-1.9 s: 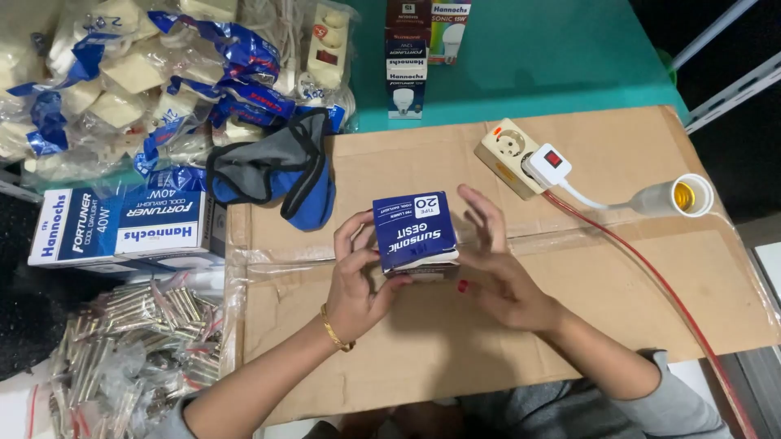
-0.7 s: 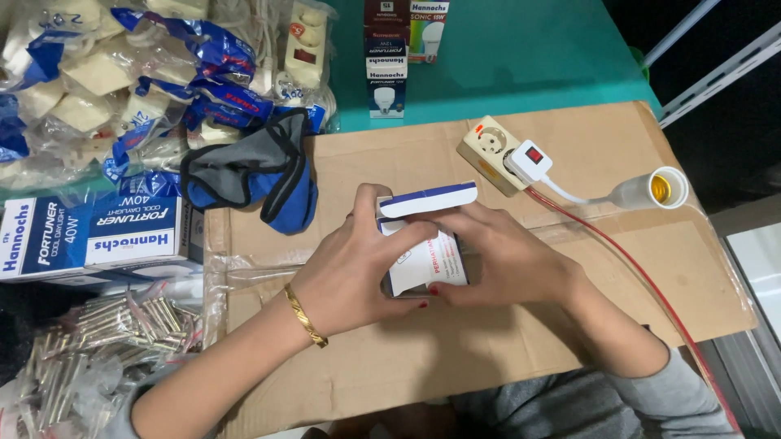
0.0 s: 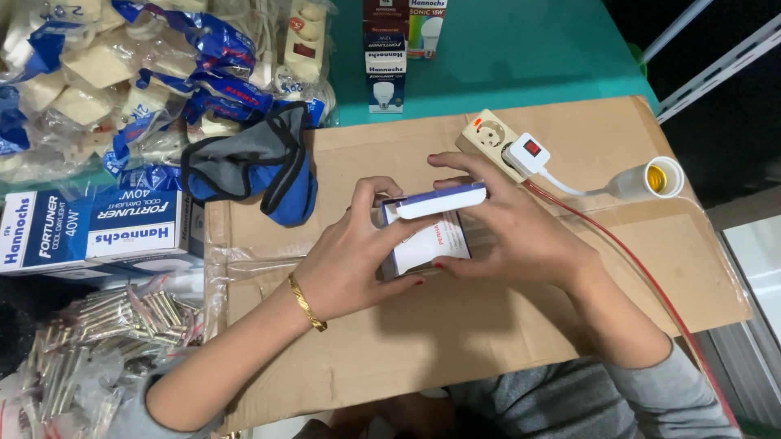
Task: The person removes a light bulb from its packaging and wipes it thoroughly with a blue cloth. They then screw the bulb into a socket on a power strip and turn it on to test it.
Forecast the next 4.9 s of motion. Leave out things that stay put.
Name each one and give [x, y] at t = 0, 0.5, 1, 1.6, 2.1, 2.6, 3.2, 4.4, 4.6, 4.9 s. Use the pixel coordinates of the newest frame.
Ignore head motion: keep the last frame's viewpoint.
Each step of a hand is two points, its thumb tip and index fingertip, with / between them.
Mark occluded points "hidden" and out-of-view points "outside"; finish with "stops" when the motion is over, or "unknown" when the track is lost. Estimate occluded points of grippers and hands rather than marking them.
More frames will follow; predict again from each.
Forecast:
blue and white Sunsonic bulb box: [426, 235] [425, 238] [423, 223] [424, 240] [414, 228] [435, 172] [440, 94] [438, 108] stops
white LED light bulb: hidden hidden [422, 232] [427, 241] [421, 225] [467, 119] [500, 105] [431, 359] [433, 356] [424, 332]
blue and grey cloth: [255, 165] [255, 165] [255, 165] [255, 165] [255, 165] [255, 165] [255, 165] [251, 170] [252, 165] [279, 167]
left hand: [420, 277]/[435, 212] [423, 282]/[413, 212] [416, 278]/[404, 211] [435, 280]/[394, 204] [430, 270]/[358, 181] [442, 205]/[401, 94] [445, 157]/[411, 67] [416, 410]/[412, 307] [417, 403]/[415, 307] [417, 381]/[408, 283]
right hand: [436, 262]/[429, 200] [466, 244]/[447, 214] [508, 216]/[480, 212] [400, 274]/[452, 212] [405, 260]/[438, 193] [478, 122]/[499, 97] [544, 114]/[537, 82] [293, 143]/[312, 169] [294, 113]/[312, 138] [336, 135]/[340, 158]

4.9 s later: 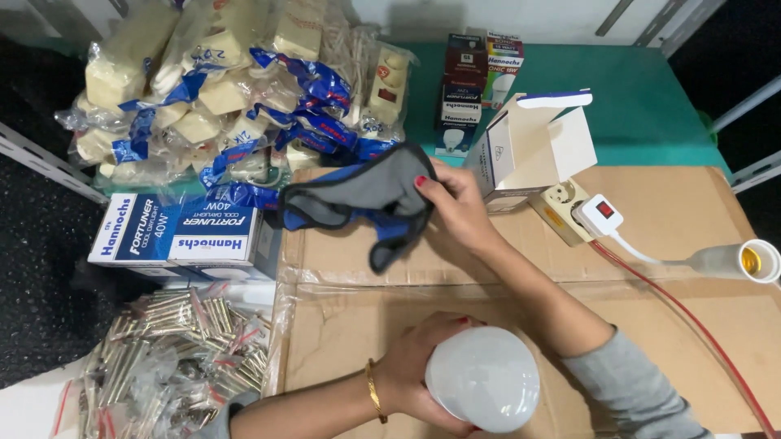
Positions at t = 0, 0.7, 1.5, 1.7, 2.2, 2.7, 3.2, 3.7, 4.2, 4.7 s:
white LED light bulb: [482, 378] [450, 302] [445, 342] [452, 330] [449, 287] [442, 291] [451, 296] [446, 300] stops
blue and grey cloth: [366, 201] [567, 319] [522, 340] [525, 339] [543, 317] [519, 332] [521, 335] [522, 328] [519, 335] [518, 335]
left hand: [470, 428]/[471, 326] [449, 337]/[439, 267] [463, 375]/[462, 307] [469, 372]/[456, 295] [435, 290]/[431, 244] [413, 263]/[461, 297] [454, 313]/[454, 273] [453, 308]/[441, 265] [466, 333]/[445, 266] [468, 337]/[446, 260]
right hand: [417, 177]/[417, 197] [639, 248]/[617, 260] [491, 332]/[462, 305] [510, 279]/[471, 292] [530, 272]/[489, 251] [462, 316]/[478, 243] [487, 266]/[469, 241] [487, 279]/[466, 245] [472, 279]/[454, 252] [472, 285]/[460, 254]

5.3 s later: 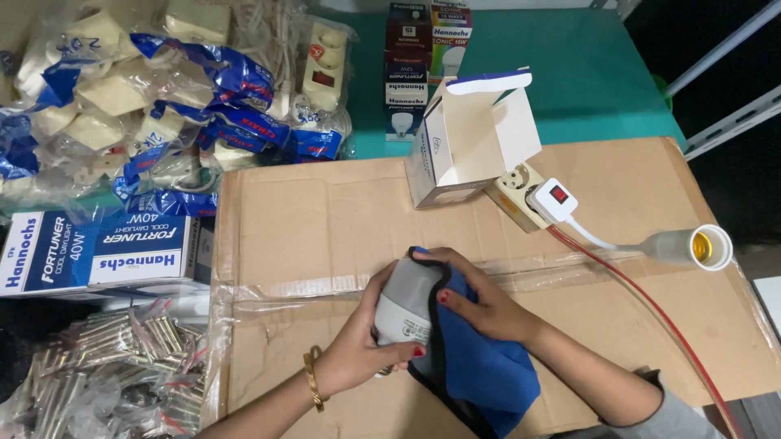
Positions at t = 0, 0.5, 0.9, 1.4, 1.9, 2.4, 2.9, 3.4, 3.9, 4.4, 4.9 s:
white LED light bulb: [405, 310] [404, 308] [408, 313] [407, 311] [404, 312] [405, 314] [406, 308] [403, 299] [396, 293] [397, 294] [399, 303]
left hand: [422, 348]/[401, 262] [425, 351]/[400, 262] [430, 355]/[401, 262] [427, 359]/[406, 264] [425, 353]/[406, 275] [424, 357]/[398, 275] [401, 322]/[405, 270] [391, 306]/[404, 287] [403, 316]/[394, 282] [415, 321]/[403, 283] [418, 338]/[407, 304]
right hand: [440, 292]/[416, 255] [430, 313]/[417, 257] [441, 291]/[418, 259] [445, 298]/[423, 262] [438, 306]/[418, 260] [435, 309]/[418, 265] [433, 331]/[432, 275] [426, 311]/[414, 255] [420, 309]/[415, 250] [418, 305]/[419, 256] [419, 307]/[417, 266]

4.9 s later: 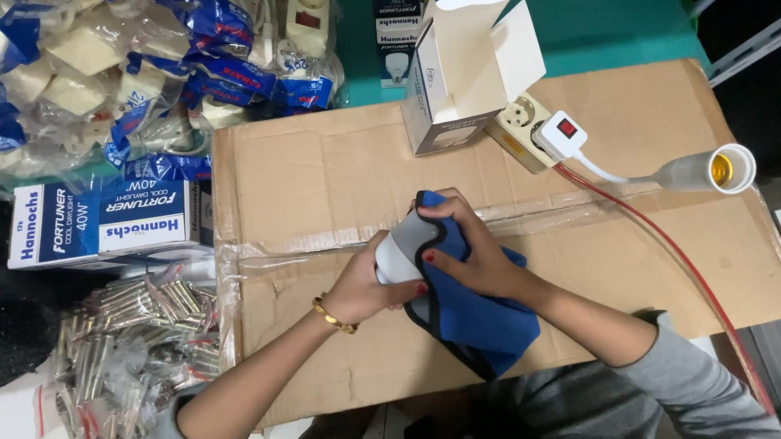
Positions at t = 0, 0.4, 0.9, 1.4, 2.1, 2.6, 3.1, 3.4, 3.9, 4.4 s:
left hand: [426, 285]/[413, 254] [424, 279]/[406, 243] [419, 283]/[393, 233] [421, 285]/[401, 227] [425, 295]/[410, 236] [424, 299]/[415, 239] [436, 293]/[408, 244] [428, 291]/[398, 238] [403, 268]/[407, 217] [408, 272]/[403, 213]
right hand: [425, 254]/[421, 214] [424, 260]/[409, 206] [418, 259]/[413, 192] [421, 254]/[420, 196] [448, 211]/[420, 211] [429, 253]/[423, 210] [433, 246]/[419, 209] [436, 252]/[415, 201] [436, 257]/[418, 196] [434, 260]/[415, 204]

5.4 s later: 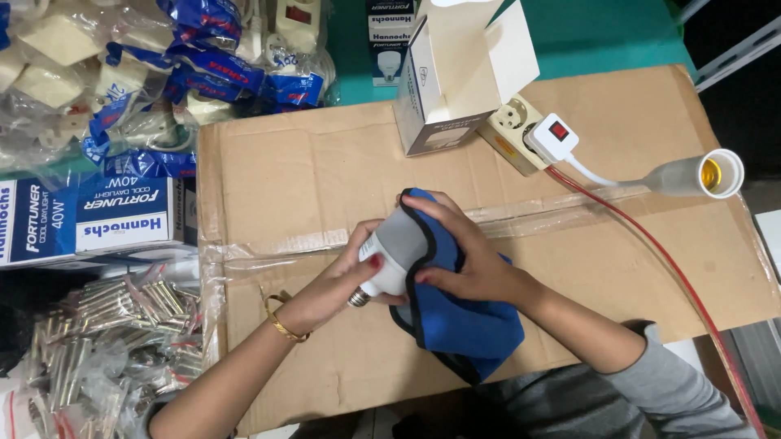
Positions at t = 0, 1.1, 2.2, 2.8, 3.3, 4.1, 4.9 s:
blue and grey cloth: [455, 296] [455, 300] [450, 301] [445, 295] [443, 290] [438, 290] [460, 282]
left hand: [378, 252]/[396, 224] [409, 288]/[386, 232] [414, 299]/[385, 242] [412, 295]/[382, 234] [387, 289]/[381, 236] [381, 283]/[386, 232] [411, 301]/[388, 224]
right hand: [412, 283]/[404, 202] [408, 277]/[398, 198] [409, 247]/[395, 215] [415, 241]/[390, 220] [418, 236]/[394, 209] [403, 249]/[394, 221] [496, 192]/[443, 169]

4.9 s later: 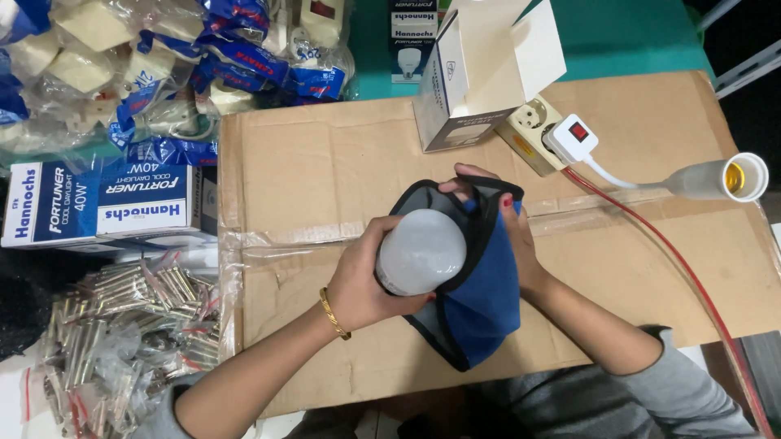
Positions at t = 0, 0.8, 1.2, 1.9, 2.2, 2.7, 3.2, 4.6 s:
white LED light bulb: [420, 252] [415, 261] [415, 261] [416, 263] [418, 262] [416, 256] [415, 258] [382, 197]
blue and grey cloth: [475, 278] [475, 301] [470, 306] [475, 304] [473, 307] [472, 298] [466, 311] [461, 293]
left hand: [425, 295]/[404, 218] [416, 299]/[414, 226] [415, 299]/[416, 229] [419, 298]/[411, 226] [418, 296]/[413, 226] [420, 285]/[406, 229] [418, 289]/[404, 234] [385, 235]/[346, 169]
right hand: [515, 189]/[461, 166] [442, 229]/[417, 208] [435, 266]/[415, 214] [448, 267]/[412, 213] [444, 294]/[415, 214] [450, 213]/[444, 224] [428, 291]/[443, 215] [483, 208]/[521, 165]

